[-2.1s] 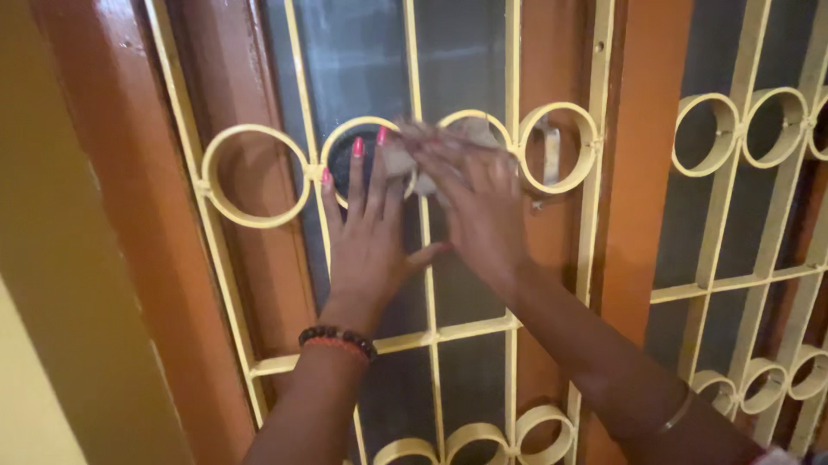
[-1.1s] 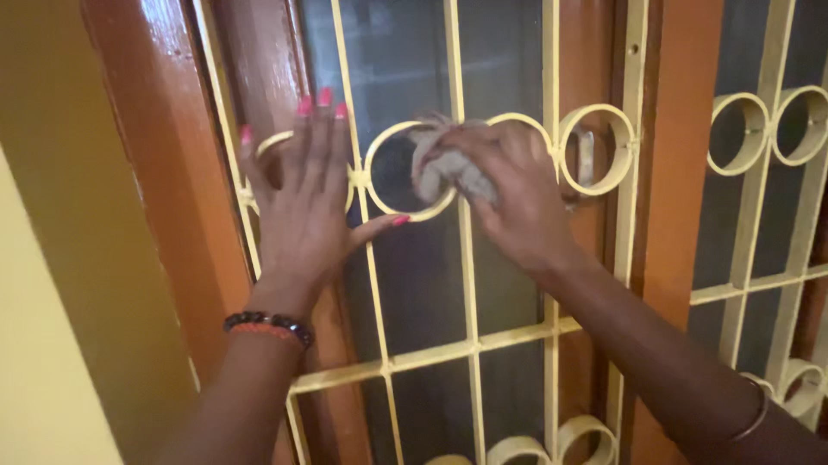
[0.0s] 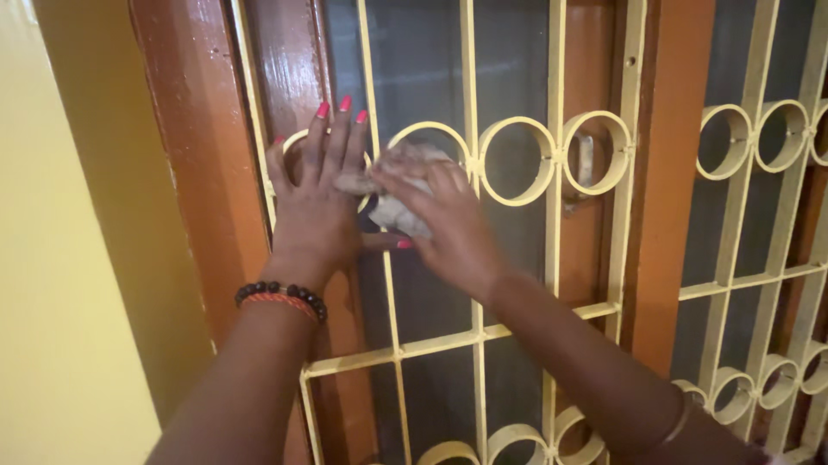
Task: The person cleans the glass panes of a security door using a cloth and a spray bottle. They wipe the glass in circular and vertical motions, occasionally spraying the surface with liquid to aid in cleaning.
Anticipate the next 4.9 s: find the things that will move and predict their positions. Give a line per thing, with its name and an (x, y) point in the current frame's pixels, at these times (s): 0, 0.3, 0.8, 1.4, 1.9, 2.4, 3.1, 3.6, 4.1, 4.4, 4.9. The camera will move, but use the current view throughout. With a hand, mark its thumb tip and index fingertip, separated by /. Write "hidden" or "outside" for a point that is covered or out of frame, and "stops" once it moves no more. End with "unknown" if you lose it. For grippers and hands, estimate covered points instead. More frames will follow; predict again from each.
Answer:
grey cleaning cloth: (401, 191) (433, 103) (447, 210) (470, 187) (466, 132) (484, 186) (479, 258) (476, 229) (466, 179) (481, 241) (470, 233)
left hand: (401, 247)/(357, 123) (409, 249)/(355, 117) (402, 247)/(357, 119) (436, 253)/(400, 133) (432, 242)/(399, 132) (421, 244)/(399, 144) (414, 276)/(406, 186) (413, 293)/(410, 194) (406, 285)/(408, 198) (387, 272)/(408, 198) (384, 280)/(386, 194)
right hand: (415, 229)/(374, 169) (439, 153)/(419, 103) (469, 259)/(421, 225) (478, 230)/(468, 163) (470, 160)/(460, 113) (496, 211)/(476, 171) (493, 288)/(463, 256) (487, 263)/(464, 231) (468, 214)/(464, 162) (470, 283)/(468, 224) (484, 265)/(460, 225)

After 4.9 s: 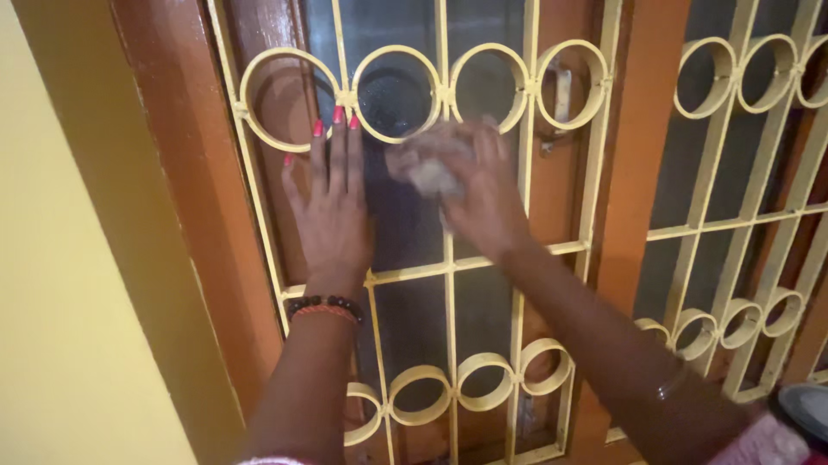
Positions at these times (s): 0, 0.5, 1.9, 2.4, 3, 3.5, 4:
grey cleaning cloth: (433, 161) (436, 210) (275, 96) (311, 70) (349, 114) (335, 153) (352, 257)
left hand: (354, 209)/(351, 121) (379, 226)/(346, 123) (327, 200)/(222, 66) (328, 175)/(258, 75) (315, 178)/(275, 101) (318, 220)/(279, 136) (319, 229)/(278, 137)
right hand: (447, 194)/(422, 152) (444, 241)/(413, 214) (300, 133)/(248, 97) (340, 88)/(289, 51) (366, 159)/(328, 106) (355, 171)/(327, 141) (355, 274)/(317, 254)

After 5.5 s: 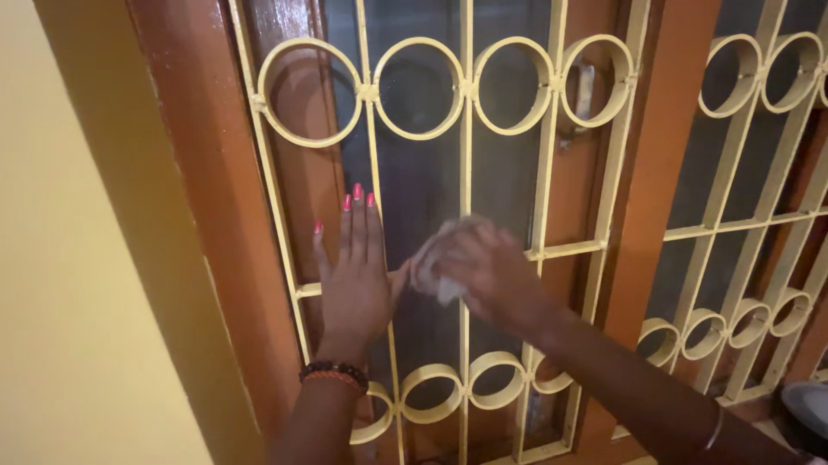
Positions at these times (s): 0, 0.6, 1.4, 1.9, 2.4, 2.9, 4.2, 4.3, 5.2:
grey cleaning cloth: (450, 258) (461, 241) (473, 253) (500, 265) (563, 143) (553, 238) (554, 126) (558, 158) (570, 51)
left hand: (413, 259)/(366, 199) (406, 239)/(390, 173) (409, 242)/(389, 172) (412, 243)/(391, 174) (477, 148)/(472, 80) (517, 130)/(491, 58) (509, 117)/(486, 45) (511, 117)/(487, 45) (519, 105)/(462, 11)
right hand: (456, 287)/(434, 272) (469, 277)/(450, 243) (470, 288)/(449, 252) (507, 304)/(486, 280) (562, 172)/(556, 137) (568, 257)/(545, 236) (554, 158)/(558, 109) (556, 188)/(555, 146) (582, 63)/(574, 18)

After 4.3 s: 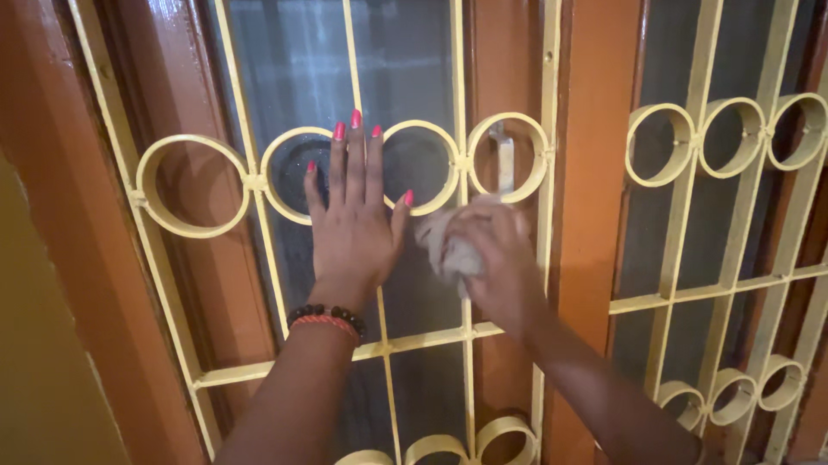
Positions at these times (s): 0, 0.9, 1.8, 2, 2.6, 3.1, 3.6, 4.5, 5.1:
grey cleaning cloth: (457, 242) (451, 138) (444, 192) (419, 153) (449, 179) (454, 218) (445, 169) (449, 219) (464, 313)
left hand: (408, 198)/(372, 131) (408, 189)/(336, 102) (403, 228)/(340, 114) (398, 231)/(339, 117) (395, 243)/(344, 118) (395, 241)/(341, 120) (389, 230)/(350, 138) (396, 270)/(362, 184) (395, 319)/(366, 275)
right hand: (460, 271)/(449, 230) (468, 148)/(448, 107) (451, 216)/(426, 188) (442, 168)/(409, 133) (465, 199)/(434, 171) (447, 248)/(437, 218) (453, 182)/(438, 156) (460, 237)/(444, 210) (471, 331)/(449, 320)

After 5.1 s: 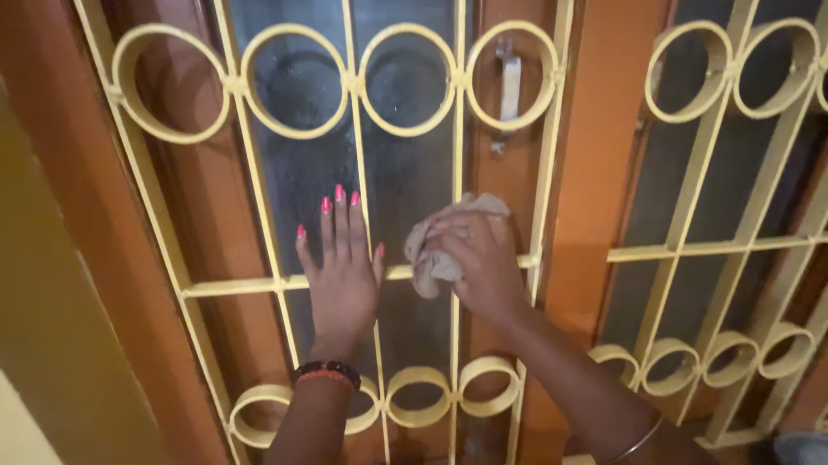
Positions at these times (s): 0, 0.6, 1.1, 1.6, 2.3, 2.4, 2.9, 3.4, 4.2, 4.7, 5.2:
grey cleaning cloth: (448, 243) (398, 285) (452, 224) (442, 285) (441, 275) (444, 234) (450, 260) (445, 287) (493, 239) (453, 279) (449, 188)
left hand: (380, 246)/(350, 198) (370, 289)/(354, 229) (400, 307)/(352, 230) (402, 313)/(351, 231) (405, 314)/(347, 224) (408, 310)/(349, 213) (413, 293)/(364, 201) (393, 287)/(364, 204) (391, 288)/(368, 205) (389, 287)/(367, 206) (416, 285)/(364, 199)
right hand: (454, 262)/(430, 247) (413, 310)/(376, 281) (463, 243)/(445, 211) (447, 296)/(427, 274) (439, 287)/(427, 268) (449, 245)/(429, 226) (440, 277)/(432, 272) (446, 313)/(429, 287) (489, 263)/(485, 218) (464, 300)/(438, 275) (459, 218)/(443, 178)

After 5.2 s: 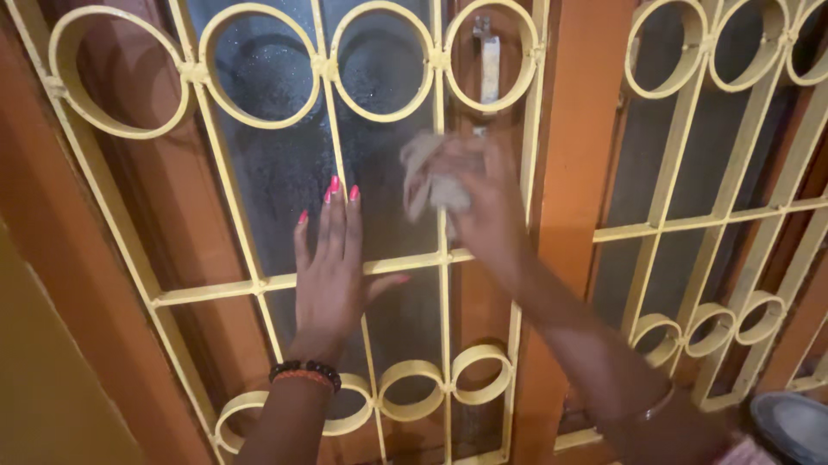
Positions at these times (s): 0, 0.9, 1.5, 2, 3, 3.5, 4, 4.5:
grey cleaning cloth: (437, 176) (440, 248) (444, 242) (449, 193) (448, 153) (455, 228) (447, 242) (515, 164)
left hand: (407, 278)/(348, 191) (387, 213)/(341, 151) (391, 186)/(340, 136) (390, 199)/(359, 144) (381, 190)/(341, 139) stops
right hand: (449, 206)/(431, 165) (448, 256)/(417, 229) (444, 265)/(428, 234) (451, 219)/(419, 176) (454, 173)/(439, 137) (458, 241)/(436, 222) (451, 262)/(421, 243) (517, 190)/(492, 154)

